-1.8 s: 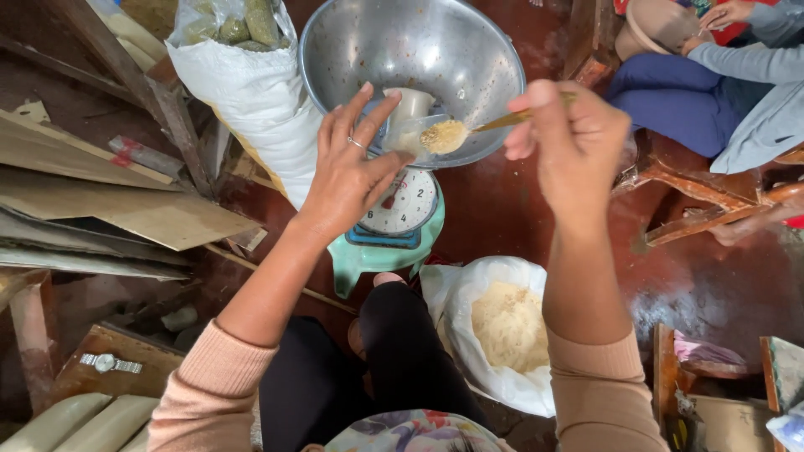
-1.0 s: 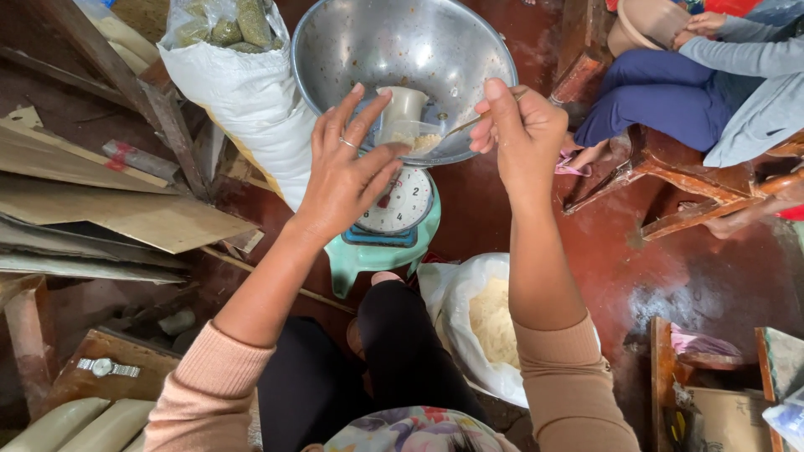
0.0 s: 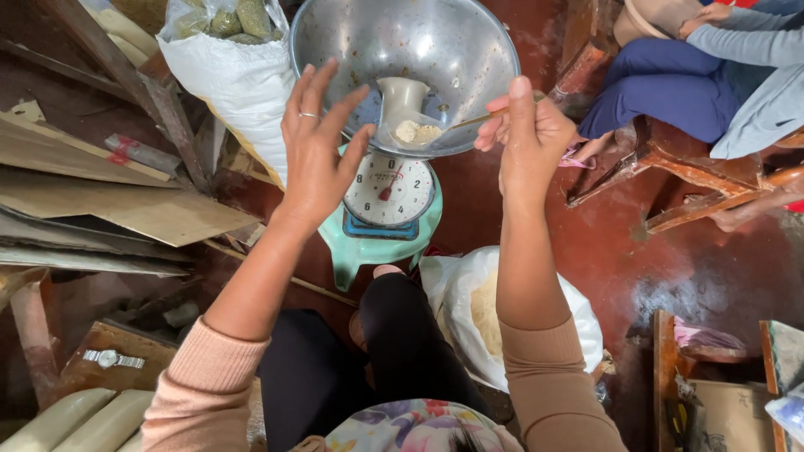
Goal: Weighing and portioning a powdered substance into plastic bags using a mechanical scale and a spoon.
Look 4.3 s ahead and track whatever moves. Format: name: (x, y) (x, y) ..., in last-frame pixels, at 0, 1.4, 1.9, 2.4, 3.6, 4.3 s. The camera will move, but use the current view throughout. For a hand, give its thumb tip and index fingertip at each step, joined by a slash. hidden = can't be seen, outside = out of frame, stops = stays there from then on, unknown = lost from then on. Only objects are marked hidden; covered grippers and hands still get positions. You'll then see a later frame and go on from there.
metal spoon: (472, 121) (503, 137) (574, 268) (538, 310) (517, 315) (526, 320)
clear plastic bag filled with powder: (402, 110) (402, 110) (404, 110) (426, 7) (411, 108) (403, 107)
left hand: (371, 124)/(367, 92) (367, 160)/(354, 108) (392, 129)/(387, 130) outside (400, 102)/(401, 111) (375, 140)/(374, 70)
right hand: (520, 85)/(489, 108) (597, 131)/(548, 134) (645, 278)/(601, 284) (569, 300)/(555, 310) (525, 308)/(519, 312) (534, 311)/(530, 317)

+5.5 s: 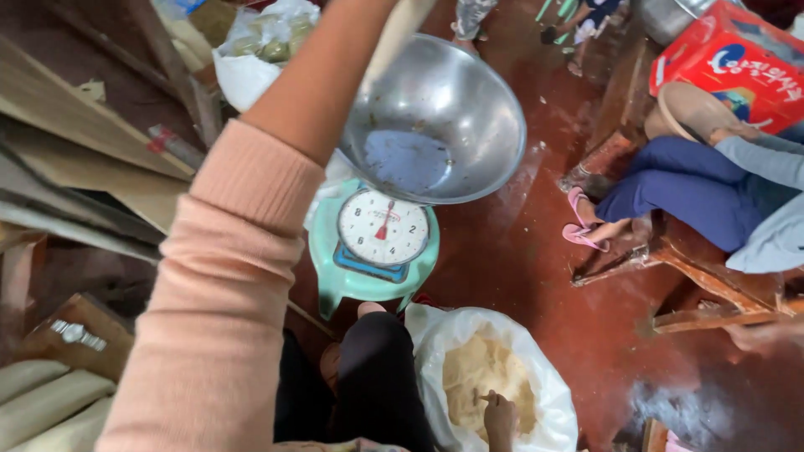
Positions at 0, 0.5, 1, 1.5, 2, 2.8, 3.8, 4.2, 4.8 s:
clear plastic bag filled with powder: hidden hidden (430, 73) (409, 142) (400, 147) (397, 151) (403, 151) (403, 151) (404, 141)
right hand: (494, 390)/(485, 398) (490, 389)/(477, 401) (489, 392)/(482, 402) (489, 394)/(480, 397) (491, 395)/(482, 399) (508, 389)/(505, 398) (551, 340)/(568, 343) (424, 205)/(449, 151) (385, 169)/(400, 158)

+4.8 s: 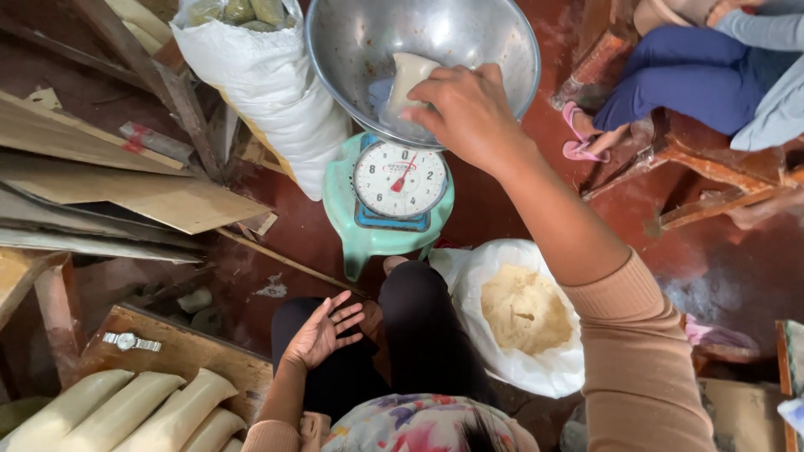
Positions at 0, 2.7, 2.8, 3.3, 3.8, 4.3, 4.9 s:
clear plastic bag filled with powder: (410, 85) hidden (297, 215) (243, 398) (233, 409) (214, 421) outside
left hand: (328, 299)/(349, 294) (353, 351)/(355, 325) (328, 371)/(320, 345) (261, 432)/(192, 413) (213, 440)/(212, 435) (195, 435)/(192, 448) outside

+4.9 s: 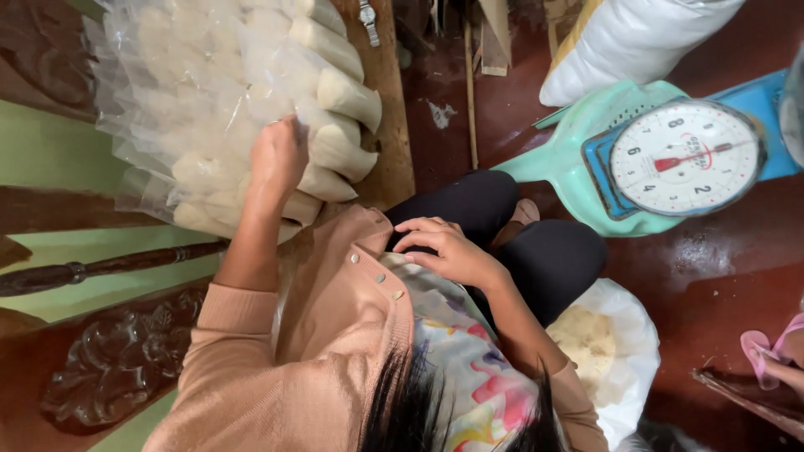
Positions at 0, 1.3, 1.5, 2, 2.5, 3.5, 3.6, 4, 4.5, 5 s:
left hand: (305, 131)/(298, 143) outside (615, 424)/(630, 427) (650, 319)/(667, 365) (567, 403)/(589, 411) (592, 385)/(592, 378) (591, 386)/(591, 379) (584, 391)/(586, 384) (562, 385)/(564, 376) (574, 402)/(566, 396)
right hand: (405, 257)/(397, 254) outside/(607, 422) outside/(659, 438) (623, 387)/(630, 350) outside outside outside outside outside (516, 449)/outside

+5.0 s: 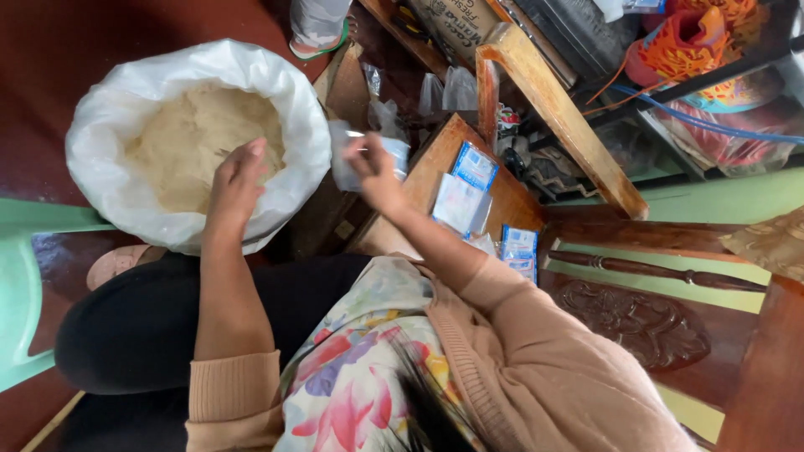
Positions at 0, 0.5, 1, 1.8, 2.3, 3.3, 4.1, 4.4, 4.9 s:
empty clear plastic bag: (362, 156) (205, 162) (201, 145) (215, 147) (221, 153) (236, 150) (217, 129) (233, 134) (245, 149)
left hand: (256, 148)/(259, 140) (173, 141)/(182, 120) (152, 136)/(161, 117) (140, 137)/(133, 128) (208, 145)/(187, 134) (226, 138)/(220, 135) (218, 150)/(210, 139) (248, 136)/(230, 131) (232, 152)/(227, 144)
right hand: (349, 154)/(352, 152) (233, 188)/(230, 178) (251, 145)/(237, 146) (259, 144)/(267, 147) (225, 151)/(232, 156) (210, 151)/(234, 145) (234, 133)/(234, 137) (242, 127)/(243, 133) (230, 116)/(250, 141)

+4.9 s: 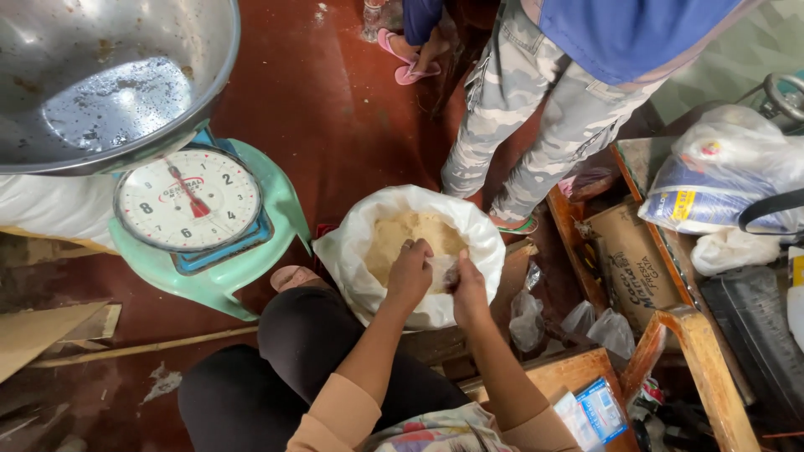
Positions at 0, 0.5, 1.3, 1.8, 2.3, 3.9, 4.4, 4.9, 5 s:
empty clear plastic bag: (441, 267) (451, 248) (432, 249) (435, 246) (429, 239) (417, 243) stops
left hand: (428, 264)/(430, 258) (430, 250)/(439, 241) (415, 242)/(420, 236) (420, 241)/(425, 235) (411, 240)/(418, 233) (401, 230)/(411, 236) (404, 233)/(413, 240) (409, 238)/(412, 235) (409, 237)/(415, 233)
right hand: (456, 246)/(456, 266) (435, 277)/(447, 268) (553, 354)/(515, 340) (538, 350)/(503, 351) (483, 289)/(475, 290) unknown

